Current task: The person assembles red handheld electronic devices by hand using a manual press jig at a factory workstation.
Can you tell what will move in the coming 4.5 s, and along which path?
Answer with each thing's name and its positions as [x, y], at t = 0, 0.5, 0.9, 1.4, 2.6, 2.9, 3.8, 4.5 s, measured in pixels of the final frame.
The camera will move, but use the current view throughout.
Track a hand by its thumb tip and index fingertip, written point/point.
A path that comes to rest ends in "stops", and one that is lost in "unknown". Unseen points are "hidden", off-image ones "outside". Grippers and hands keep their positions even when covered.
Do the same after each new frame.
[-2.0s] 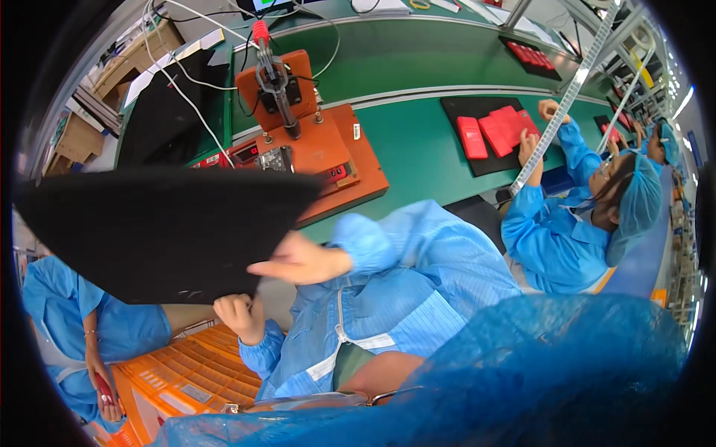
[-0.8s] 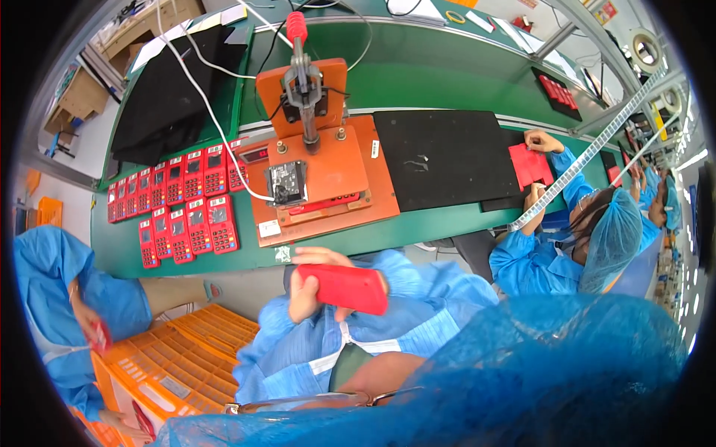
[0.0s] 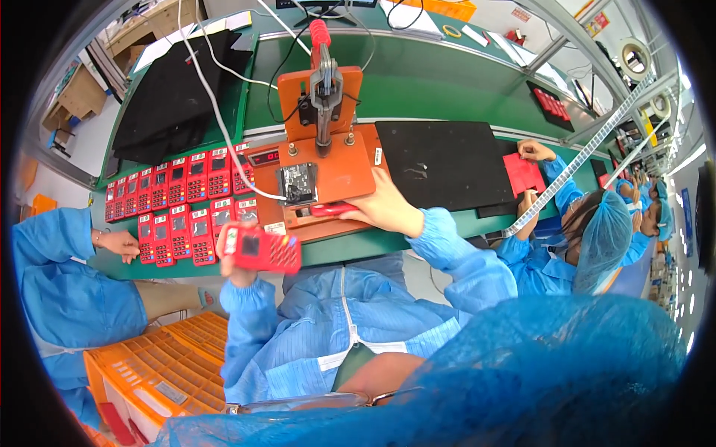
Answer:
red-handled press lever: [320, 35] [320, 35] [339, 121] [340, 152] [321, 34] [321, 34] [321, 34] [326, 149]
red handheld keypad device: [261, 249] [243, 310] [285, 285] [415, 184] [407, 167] stops
red handheld keypad device: [336, 209] [328, 206] [328, 206] [328, 206] [328, 206] [328, 206] [232, 276] [257, 269]
red handheld keypad device: [247, 215] [247, 215] [247, 215] hidden [217, 225] [379, 259] [321, 206] hidden
left hand: [223, 257]/[238, 222] [204, 304]/[221, 278] [246, 292]/[242, 243] [396, 209]/[397, 159] [197, 236]/[208, 220] [349, 266]/[356, 249] [195, 273]/[213, 244] [235, 275]/[240, 233]
right hand: [346, 216]/[335, 190] [384, 176]/[373, 164] [330, 136]/[311, 128] [386, 202]/[385, 168] [399, 240]/[406, 202] [379, 294]/[378, 225] [325, 215]/[318, 191] [318, 169]/[307, 174]

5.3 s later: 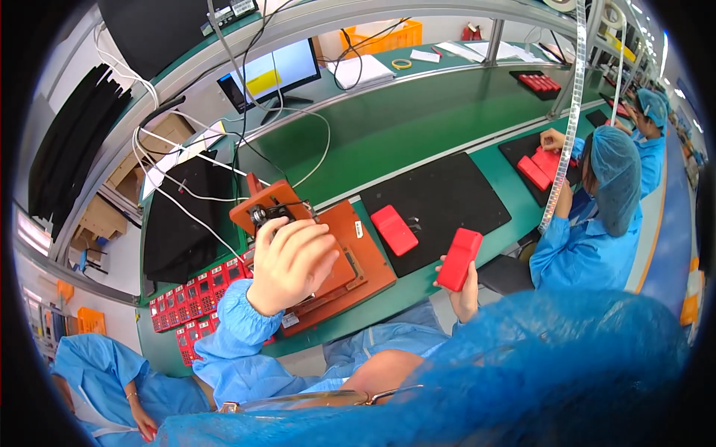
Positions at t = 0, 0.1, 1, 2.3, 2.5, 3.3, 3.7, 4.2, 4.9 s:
red-handled press lever: [280, 244] [242, 229] [259, 157] [260, 208] [290, 242] [275, 237] [245, 162] stops
red handheld keypad device: [459, 259] [451, 249] [377, 247] [327, 287] [327, 287] [327, 287] [327, 287] [308, 296] [247, 367]
red handheld keypad device: hidden hidden [308, 295] [255, 355] [247, 357] [444, 245] [418, 226] [358, 253] [318, 289]
left hand: [333, 253]/[329, 236] [278, 207]/[267, 209] [308, 305]/[291, 275] [246, 360]/[250, 327] [233, 364]/[230, 331] [314, 240]/[305, 233] [236, 260]/[226, 259] [298, 307]/[282, 282] [216, 350]/[226, 328]
right hand: [472, 258]/[448, 250] [469, 251]/[442, 240] [396, 263]/[376, 239] [243, 223]/[218, 213] [300, 305]/[286, 297] [451, 249]/[442, 235] [427, 248]/[429, 219] [384, 269]/[365, 247] [348, 224]/[334, 212]

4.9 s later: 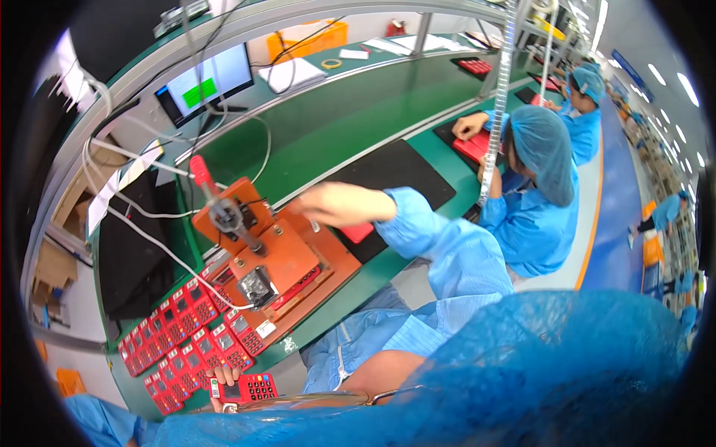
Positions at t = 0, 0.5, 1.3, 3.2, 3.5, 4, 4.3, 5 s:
red-handled press lever: [200, 171] [257, 265] [213, 206] [198, 174] [198, 174] [253, 258] [241, 254] [218, 182]
red handheld keypad device: [243, 389] [249, 349] [366, 204] stops
red handheld keypad device: [295, 288] [295, 288] [295, 288] [245, 341] [253, 397] [294, 337] [321, 297] [390, 192]
red handheld keypad device: [245, 332] hidden hidden [295, 287] stops
left hand: [205, 380]/[208, 354] [205, 387]/[204, 358] [228, 114]/[205, 94] [235, 358]/[224, 327] [222, 385]/[215, 378] [243, 239]/[225, 209] [304, 242]/[283, 191] [231, 163]/[214, 148]
right hand: [309, 220]/[292, 212] [287, 321]/[263, 298] [368, 200]/[370, 185] [313, 288]/[292, 269] [318, 283]/[303, 271] [233, 285]/[220, 277] [279, 292]/[268, 264] [389, 189]/[389, 176]

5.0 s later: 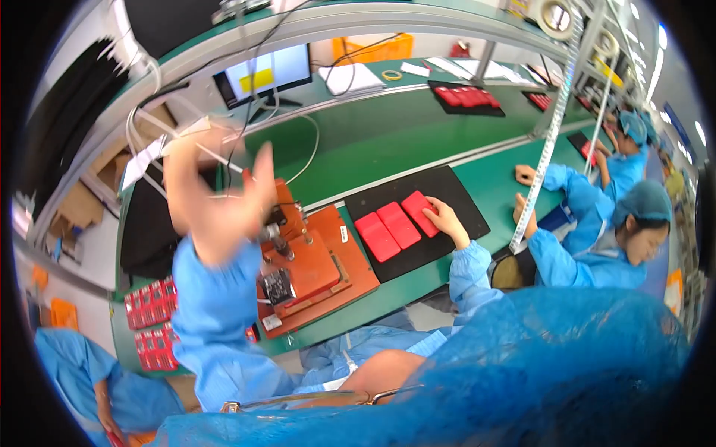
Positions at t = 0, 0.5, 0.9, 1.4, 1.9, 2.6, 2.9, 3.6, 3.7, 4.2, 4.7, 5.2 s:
red-handled press lever: [246, 181] [229, 169] [229, 169] [229, 169] [229, 169] [223, 155] [273, 261] [257, 236] [231, 169] stops
red handheld keypad device: [313, 299] [313, 299] [313, 299] [309, 296] [238, 348] [260, 344] [241, 355] [443, 206] stops
red handheld keypad device: hidden [242, 327] [238, 333] [383, 266] [308, 291] [296, 306] [296, 306] [296, 306] [296, 306] [296, 306] [336, 281] [455, 188]
left hand: [261, 165]/[245, 148] [259, 331]/[225, 328] [233, 344]/[227, 334] [295, 312]/[270, 284] [213, 357]/[217, 328] [251, 355]/[240, 321] [237, 357]/[212, 342] [290, 193]/[269, 186] [248, 113]/[227, 90] [250, 339]/[238, 338] [254, 326]/[238, 325] [265, 333]/[241, 331]
right hand: [421, 210]/[424, 197] [449, 246]/[446, 236] [349, 308]/[327, 282] [396, 270]/[384, 251] [323, 293]/[308, 273] [213, 179]/[211, 155] [306, 331]/[281, 311] [437, 201]/[443, 185] [435, 200]/[444, 182] [386, 272]/[377, 248] [355, 299]/[341, 273] [461, 189]/[471, 206]

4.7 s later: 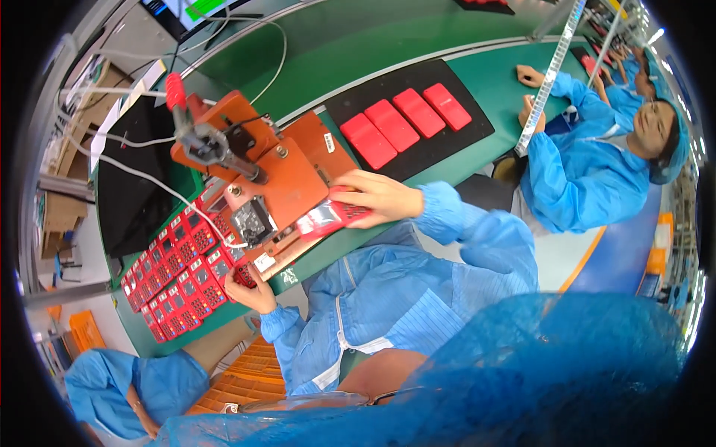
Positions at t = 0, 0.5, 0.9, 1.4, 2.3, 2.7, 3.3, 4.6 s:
black foam mat: [408, 121] [408, 121] [408, 121] [408, 121] [409, 116] [440, 110] [516, 83] [516, 83]
black foam mat: [134, 179] [134, 179] [134, 179] [130, 184] [190, 334] [183, 303] [270, 276] [414, 120]
red handheld keypad device: [332, 216] [459, 90] [462, 95] [462, 95] [462, 95] [462, 95] [462, 95] hidden
red handheld keypad device: [241, 274] [241, 274] [241, 274] [241, 274] [241, 274] [241, 274] [241, 274] [235, 302]
left hand: [249, 265]/[232, 268] [262, 271]/[238, 275] [184, 262]/[168, 267] [125, 171]/[116, 169] [203, 409]/[194, 403] [190, 398]/[185, 389] [230, 384]/[202, 368] [220, 314]/[221, 290]
right hand: [355, 220]/[336, 193] [465, 93]/[475, 112] [406, 123]/[400, 102] [410, 229]/[408, 217] [463, 76]/[475, 86] [481, 83]/[485, 76] [419, 277]/[353, 184] [435, 175]/[425, 154]

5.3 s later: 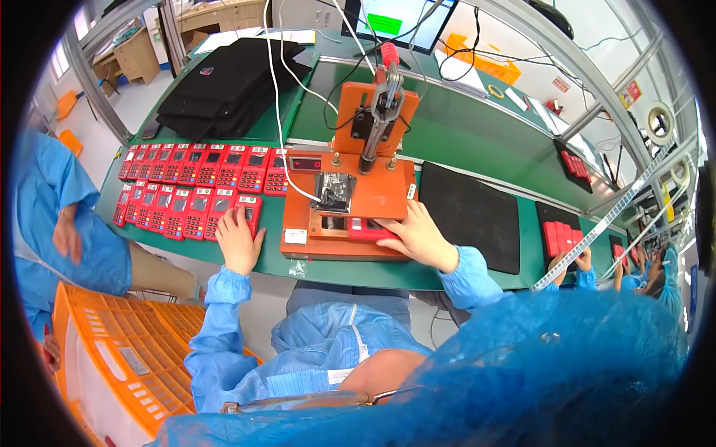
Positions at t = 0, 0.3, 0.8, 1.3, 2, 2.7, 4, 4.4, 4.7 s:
red-handled press lever: [389, 56] [389, 56] [392, 43] [399, 151] [379, 54] [379, 54] [352, 161] [370, 155] [367, 60]
red handheld keypad device: [371, 229] [345, 222] [367, 224] [367, 224] [367, 224] [330, 222] [474, 276] [449, 202] [434, 200]
red handheld keypad device: [246, 216] [236, 225] [250, 244] [361, 253] [440, 242] [399, 230] hidden hidden [342, 228]
left hand: [258, 231]/[241, 210] [232, 224]/[229, 215] [253, 267]/[244, 237] [388, 267]/[411, 241] [367, 32]/[363, 18] [298, 234]/[298, 197] [373, 293]/[360, 233] [422, 206]/[444, 189] [411, 22]/outside
right hand: [383, 245]/[376, 215] [356, 241]/[347, 211] [367, 47]/[369, 32] [366, 277]/[370, 233] [471, 261]/[445, 227] [406, 247]/[402, 219] [343, 271]/[347, 204] [435, 202]/[452, 189] [432, 204]/[448, 189]

